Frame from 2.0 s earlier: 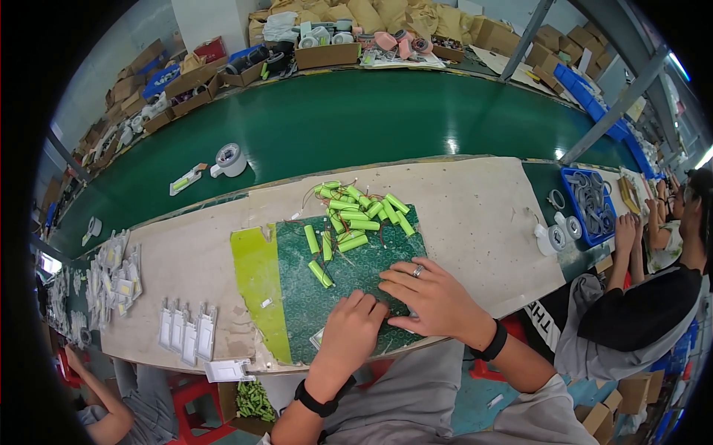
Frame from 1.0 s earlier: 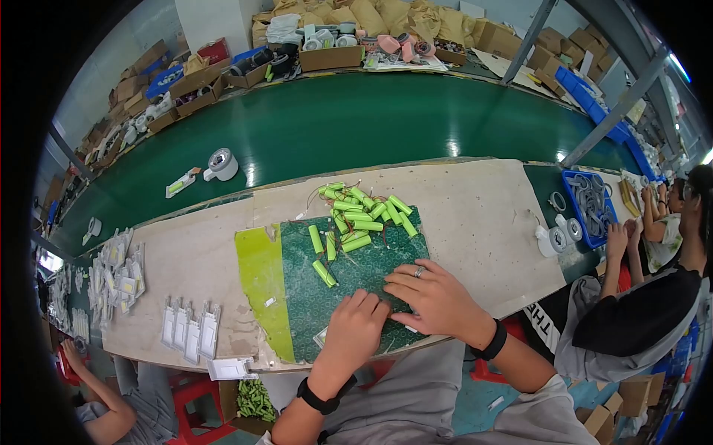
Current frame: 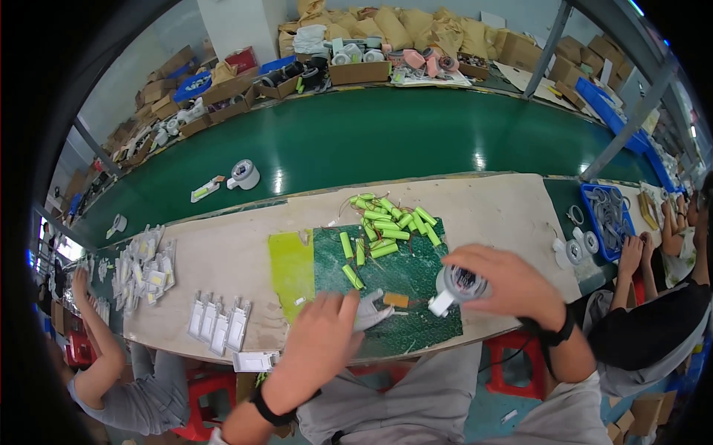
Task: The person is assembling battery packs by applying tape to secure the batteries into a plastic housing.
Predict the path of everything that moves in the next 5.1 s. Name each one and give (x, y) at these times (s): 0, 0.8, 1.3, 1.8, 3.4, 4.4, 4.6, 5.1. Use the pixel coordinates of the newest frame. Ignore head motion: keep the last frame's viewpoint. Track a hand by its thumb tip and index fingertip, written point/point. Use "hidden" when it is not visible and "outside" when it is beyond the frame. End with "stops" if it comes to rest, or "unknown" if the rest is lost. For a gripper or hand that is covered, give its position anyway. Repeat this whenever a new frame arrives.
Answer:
round white fan head with wired board: (462, 280) (390, 152) stops
round white fan head with wired board: (569, 253) (569, 253) (435, 360) (306, 408) (320, 389) (242, 338) (235, 296) (248, 276)
white plastic handle housing: (365, 313) (328, 168) stops
green cylindrical battery: hidden hidden hidden hidden hidden (271, 382) (233, 356) (243, 328)
left hand: (352, 331)/(351, 291) (327, 182)/(333, 148) (401, 377)/(407, 336) (283, 386)/(288, 378) (343, 393)/(340, 386) (268, 377)/(275, 368) (239, 355)/(234, 344) (246, 333)/(238, 326)
right hand: (466, 305)/(447, 260) (496, 190)/(492, 152) (454, 362)/(434, 331) (335, 230)/(331, 224) (352, 409)/(351, 399) (288, 350)/(242, 310) (270, 314)/(240, 272) (275, 295)/(249, 255)

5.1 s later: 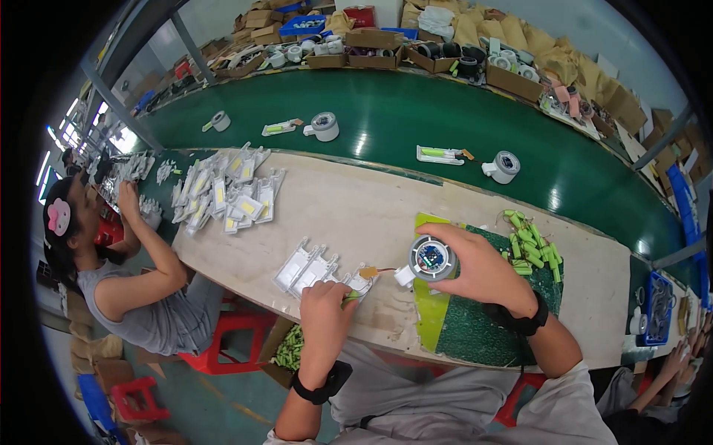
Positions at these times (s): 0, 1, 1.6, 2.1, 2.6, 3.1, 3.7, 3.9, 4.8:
round white fan head with wired board: (431, 258) (535, 339) (515, 342) (515, 342) (515, 342) (514, 343) (534, 339) (558, 324) (535, 176)
white plastic handle housing: (356, 287) (478, 318) (446, 323) (442, 323) (440, 323) (439, 323) (471, 324) (481, 316) (475, 161)
green cylindrical battery: (351, 296) hidden hidden hidden hidden hidden hidden hidden (470, 158)
left hand: (352, 302)/(347, 293) (470, 334)/(483, 316) (492, 330)/(500, 321) (493, 330)/(498, 322) (491, 331)/(497, 323) (492, 331)/(497, 323) (459, 343)/(478, 315) (464, 329)/(489, 299) (521, 243)/(551, 203)
right hand: (431, 281)/(420, 231) (526, 357)/(542, 319) (502, 351)/(512, 310) (501, 349)/(512, 310) (501, 349)/(511, 311) (501, 348)/(511, 311) (527, 358)/(532, 324) (558, 336)/(561, 303) (624, 331)/(637, 311)

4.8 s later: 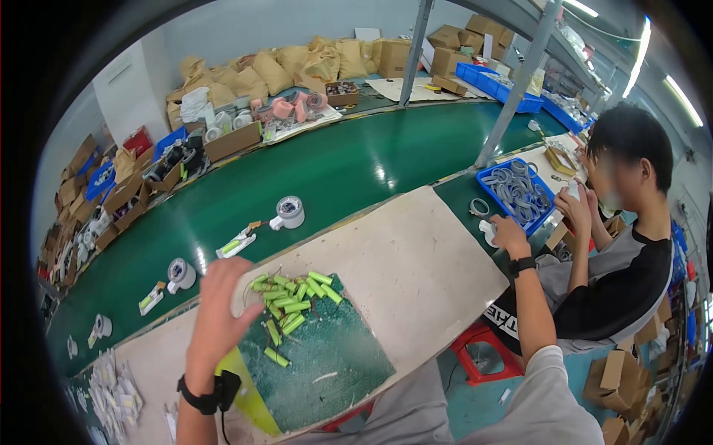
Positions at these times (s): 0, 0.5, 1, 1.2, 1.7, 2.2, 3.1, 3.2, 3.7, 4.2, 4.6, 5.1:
round white fan head with wired board: (491, 233) outside outside outside outside outside outside (279, 443) outside (275, 441) outside outside
left hand: (257, 313)/(245, 264) outside/(246, 414) outside outside outside outside outside outside/(283, 444) outside (295, 444)/(290, 441) (270, 444)/(269, 439) outside
right hand: (489, 247)/(488, 219) outside/(263, 439) (255, 313)/(248, 308) (245, 293)/(245, 293) outside/(285, 444) outside outside outside outside outside (294, 435)/(274, 418) (273, 440)/(221, 394)

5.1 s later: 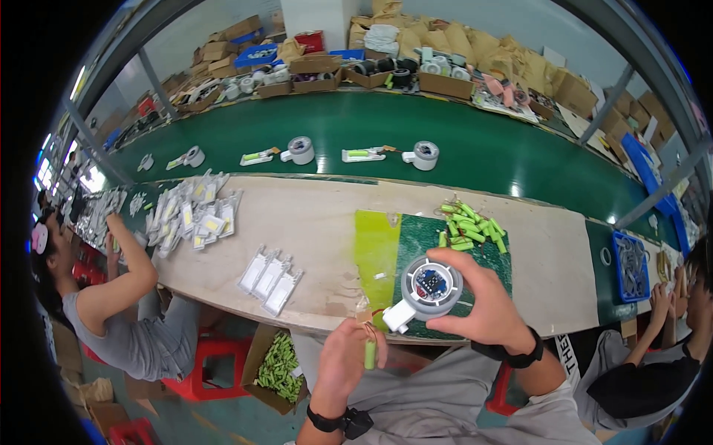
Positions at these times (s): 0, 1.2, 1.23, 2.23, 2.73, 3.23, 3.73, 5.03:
round white fan head with wired board: (431, 285) (343, 246) (353, 244) (493, 310) (484, 317) (496, 308) stops
white plastic handle housing: (282, 291) (301, 283) (310, 281) (407, 301) (403, 306) (408, 303) (411, 301) (406, 305)
green cylindrical battery: (370, 355) (297, 291) (305, 290) hidden hidden hidden hidden hidden
left hand: (335, 329)/(357, 326) (298, 294)/(293, 288) (307, 295)/(302, 289) (449, 313)/(451, 305) stops
right hand: (429, 323)/(429, 253) (351, 272)/(340, 224) (364, 274)/(353, 225) (487, 328)/(495, 289) (465, 327)/(466, 283) (487, 329)/(496, 284) (487, 331)/(497, 288) (486, 328)/(485, 288)

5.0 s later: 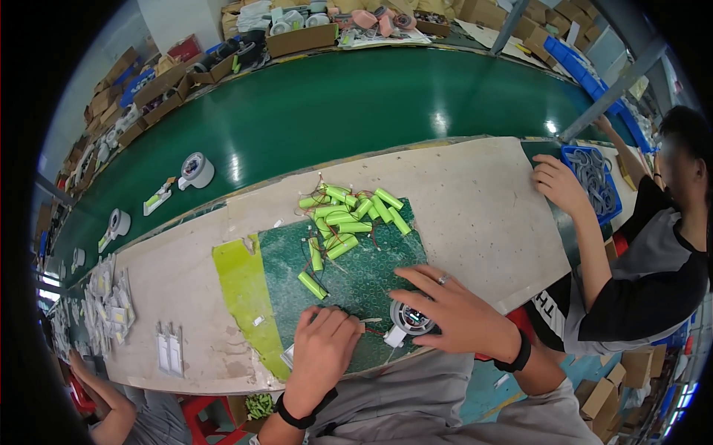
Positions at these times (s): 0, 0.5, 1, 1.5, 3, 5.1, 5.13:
round white fan head with wired board: (412, 316) (424, 335) (428, 339) (385, 348) (391, 345) (406, 330) (409, 330)
white plastic handle housing: (289, 356) (293, 354) (294, 357) (289, 358) hidden (334, 334) (335, 334)
left hand: (360, 333)/(358, 325) (363, 336)/(361, 325) (363, 331)/(363, 321) (354, 328)/(353, 317) (355, 325)/(350, 315) (355, 339)/(342, 311) (353, 344)/(338, 312)
right hand: (412, 339)/(390, 297) (416, 361)/(427, 316) (406, 360)/(417, 313) (384, 379)/(350, 327) (385, 371)/(345, 310) (412, 361)/(386, 297) (414, 361)/(394, 298)

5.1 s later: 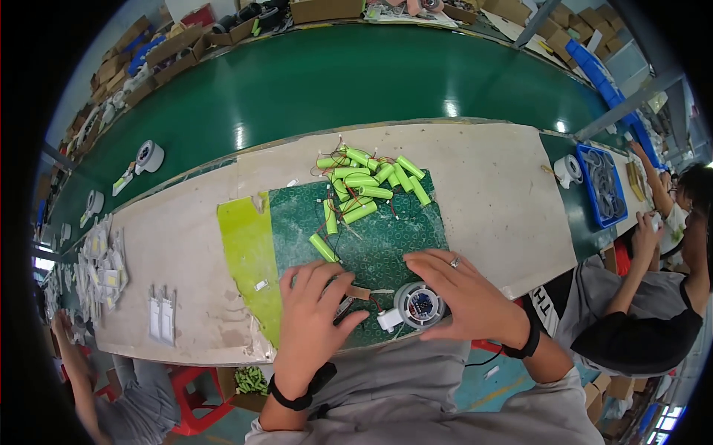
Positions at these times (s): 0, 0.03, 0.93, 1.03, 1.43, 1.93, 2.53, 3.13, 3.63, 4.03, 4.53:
round white fan head with wired board: (420, 305) (423, 305) (419, 317) (418, 316) (417, 315) (419, 317) (438, 306) (431, 298) (438, 301) (420, 301) (389, 305)
white plastic handle housing: (342, 305) (344, 304) hidden hidden hidden hidden (317, 325) (314, 321) (319, 323) (328, 308) (325, 311)
left hand: (363, 312)/(354, 280) (361, 317)/(350, 281) (358, 310)/(364, 283) (363, 305)/(365, 288) (364, 306)/(366, 293) unknown
right hand: (422, 339)/(404, 267) (424, 339)/(410, 270) (422, 334)/(409, 301) (422, 334)/(408, 301) (421, 333)/(406, 299) (422, 338)/(409, 306) (438, 334)/(430, 289) (438, 313)/(426, 273) (440, 323)/(431, 274) (428, 329)/(411, 274) (378, 328)/(350, 304)

